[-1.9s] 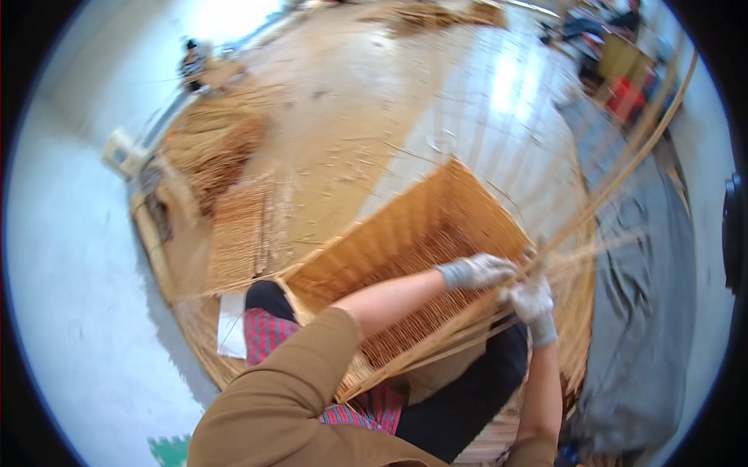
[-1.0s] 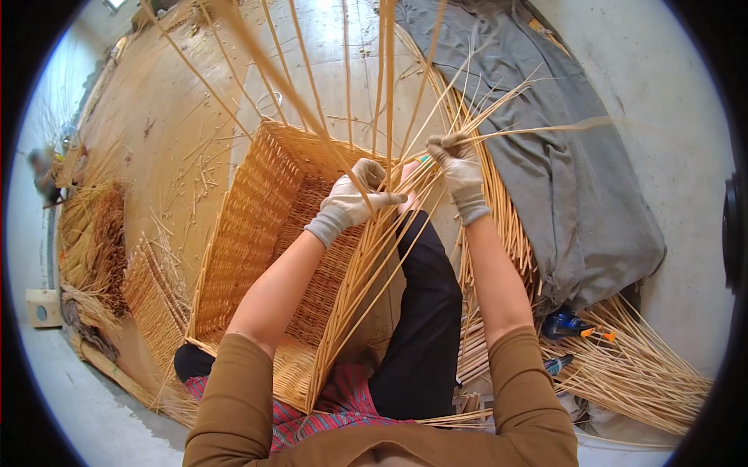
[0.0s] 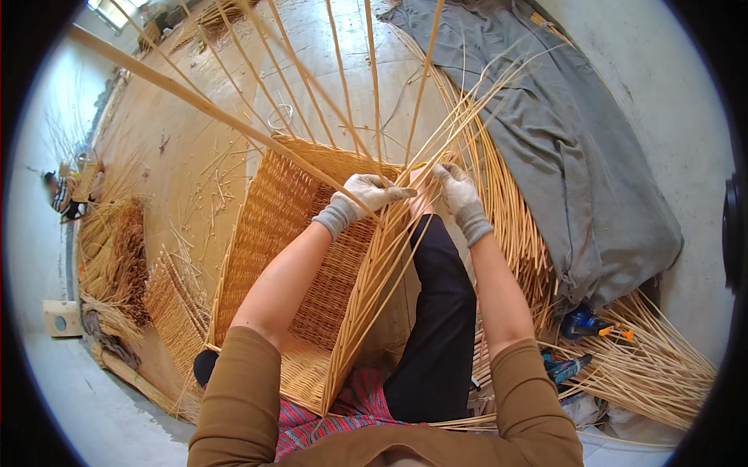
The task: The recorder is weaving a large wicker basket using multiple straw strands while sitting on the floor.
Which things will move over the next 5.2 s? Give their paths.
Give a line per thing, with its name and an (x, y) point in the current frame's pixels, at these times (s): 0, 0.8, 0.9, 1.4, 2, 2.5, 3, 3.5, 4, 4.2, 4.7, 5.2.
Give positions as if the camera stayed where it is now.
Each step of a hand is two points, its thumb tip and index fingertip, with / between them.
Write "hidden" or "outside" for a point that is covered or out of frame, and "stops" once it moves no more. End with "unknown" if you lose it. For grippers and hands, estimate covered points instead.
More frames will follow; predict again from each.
large rectangular wicker basket: (310, 269) (295, 265) (304, 258) (292, 267) (286, 280) (281, 272) (304, 262) (310, 279) (308, 238) (266, 242) (244, 247) (243, 244)
left hand: (406, 196)/(395, 197) (399, 205)/(401, 180) (405, 212)/(406, 185) (417, 213)/(413, 172) (409, 211)/(409, 176) (396, 209)/(401, 178) (401, 209)/(405, 173) (413, 205)/(396, 161) (319, 361)/(308, 355) (231, 355)/(204, 356) (158, 313)/(158, 309) (156, 297)/(147, 295)
right hand: (433, 171)/(432, 169) (427, 152)/(435, 135) (427, 155)/(433, 147) (381, 243)/(407, 223) (378, 215)/(384, 199) (393, 179)/(407, 148) (424, 115)/(438, 102) (394, 151)/(394, 153) (435, 152)/(438, 149) (407, 177)/(398, 178) (357, 139)/(349, 152) (342, 119)/(345, 132)

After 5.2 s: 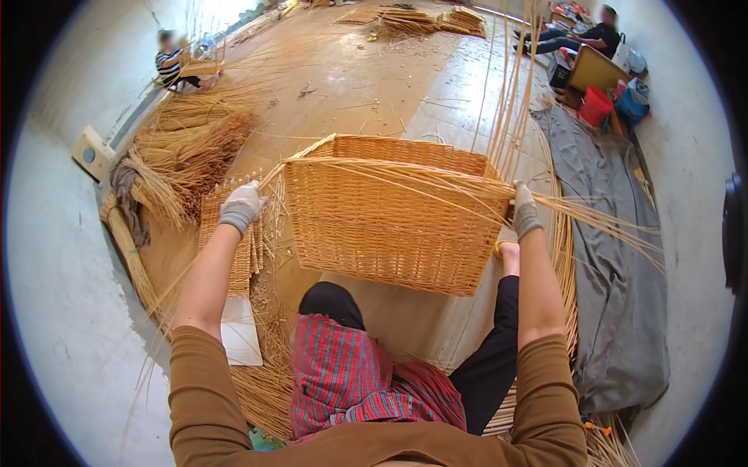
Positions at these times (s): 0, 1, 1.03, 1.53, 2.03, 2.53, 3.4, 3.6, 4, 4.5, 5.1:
large rectangular wicker basket: (395, 212) (358, 240) (360, 239) (364, 236) (361, 233) (357, 239) (361, 235) (373, 240) (383, 249) stops
left hand: (266, 197)/(255, 189) (257, 264)/(251, 269) (259, 261)/(251, 266) (430, 308)/(428, 278) (424, 299)/(423, 291) (414, 239)/(416, 233) (436, 308)/(445, 292) (435, 304)/(449, 282) (451, 307)/(450, 293) stops
right hand: (514, 179)/(505, 187) (455, 297)/(450, 293) (458, 295)/(453, 292) (471, 293)/(470, 288) (469, 288)/(466, 284) (467, 284)/(461, 281) (438, 319)/(443, 317) (473, 311)/(479, 307) (489, 296)/(493, 292) (469, 320)/(470, 319) (464, 318)/(464, 302)

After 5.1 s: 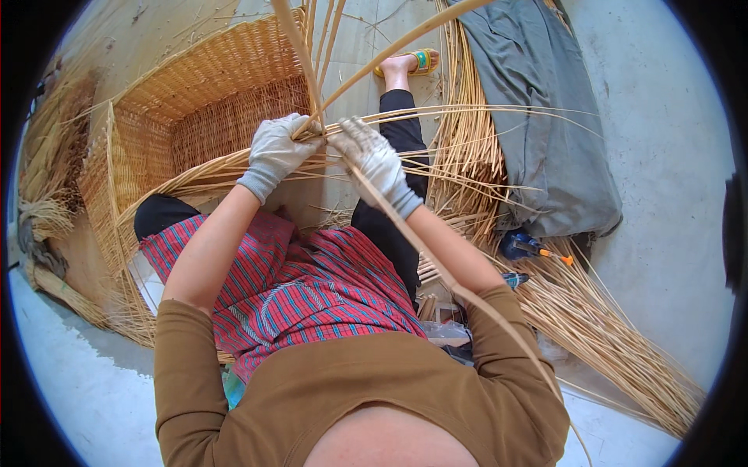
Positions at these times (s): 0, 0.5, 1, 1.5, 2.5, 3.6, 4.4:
left hand: (322, 141)/(314, 132) (325, 142)/(317, 130) (320, 139)/(316, 125) (316, 151)/(317, 127) (309, 168)/(319, 135) (296, 167)/(320, 134) (302, 158)/(321, 140)
right hand: (345, 155)/(336, 136) (334, 116)/(339, 108) (313, 107)/(296, 68) (353, 84)/(369, 53) (333, 146)/(303, 120) (381, 124)/(385, 121) (357, 86)/(353, 94)

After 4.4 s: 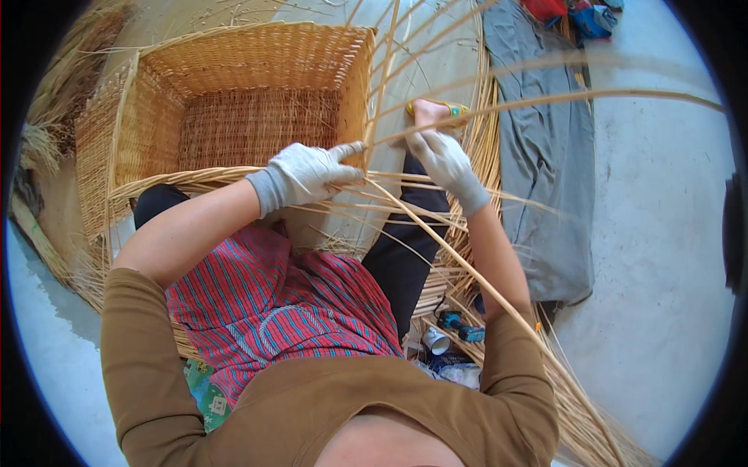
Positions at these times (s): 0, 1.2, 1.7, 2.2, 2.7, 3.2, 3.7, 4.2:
large rectangular wicker basket: (245, 114) (246, 119) (232, 119) (265, 144) (264, 141) (278, 142) (282, 132) (274, 136)
left hand: (333, 191)/(357, 178) (345, 182)/(360, 172) (350, 178)/(353, 166) (331, 228)/(332, 208) (321, 223)/(320, 212) (322, 231)/(325, 211) (324, 236)/(335, 205) (318, 231)/(321, 220)
right hand: (411, 141)/(401, 143) (418, 177)/(420, 165) (384, 179)/(385, 156) (383, 222)/(365, 226) (358, 203)/(362, 199) (333, 168)/(325, 135) (394, 138)/(406, 110) (323, 242)/(341, 210)

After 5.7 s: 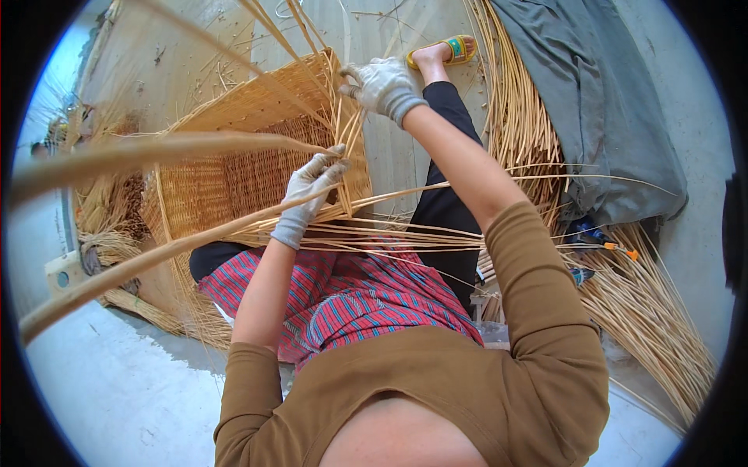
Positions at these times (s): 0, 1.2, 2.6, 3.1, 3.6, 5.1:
large rectangular wicker basket: (263, 158) (266, 161) (264, 156) (263, 161) (254, 172) (260, 169)
left hand: (342, 167)/(341, 150) (333, 182)/(339, 164) (357, 171)/(344, 160) (347, 161)/(345, 155) (344, 252)/(336, 234) (349, 155)/(344, 147)
right hand: (344, 89)/(348, 72) (342, 135)/(340, 104) (326, 123)/(332, 121) (341, 180)/(329, 175) (291, 231)/(297, 236) (403, 100)/(406, 100)

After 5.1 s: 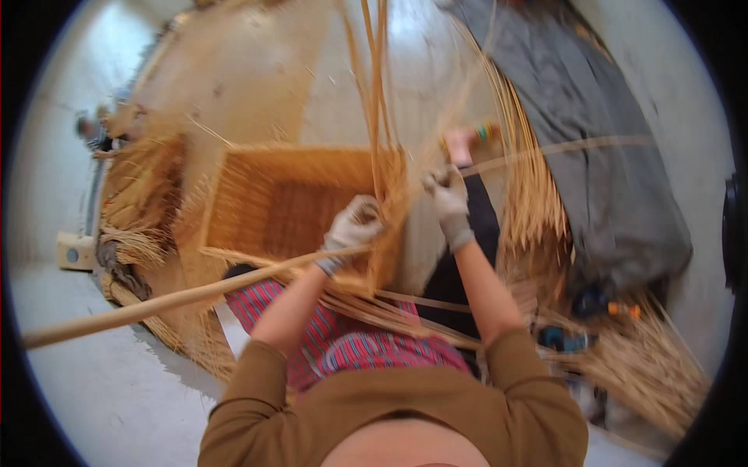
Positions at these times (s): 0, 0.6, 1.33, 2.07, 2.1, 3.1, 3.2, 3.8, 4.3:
large rectangular wicker basket: (306, 216) (311, 216) (328, 208) (318, 215) (317, 214) (317, 206) (312, 212) stops
left hand: (382, 219)/(379, 212) (381, 228)/(386, 223) (380, 238)/(389, 215) (393, 225)/(388, 215) (392, 223)/(389, 213) (396, 203)/(387, 199) (394, 204)/(386, 199) (395, 202)/(386, 203) (400, 202)/(391, 204)
right hand: (432, 176)/(435, 177) (411, 184)/(430, 169) (438, 158)/(447, 153) (402, 225)/(397, 224) (402, 224)/(397, 223) (407, 149)/(416, 135) (420, 145)/(433, 138) (393, 163)/(404, 161) (387, 162)/(402, 155)

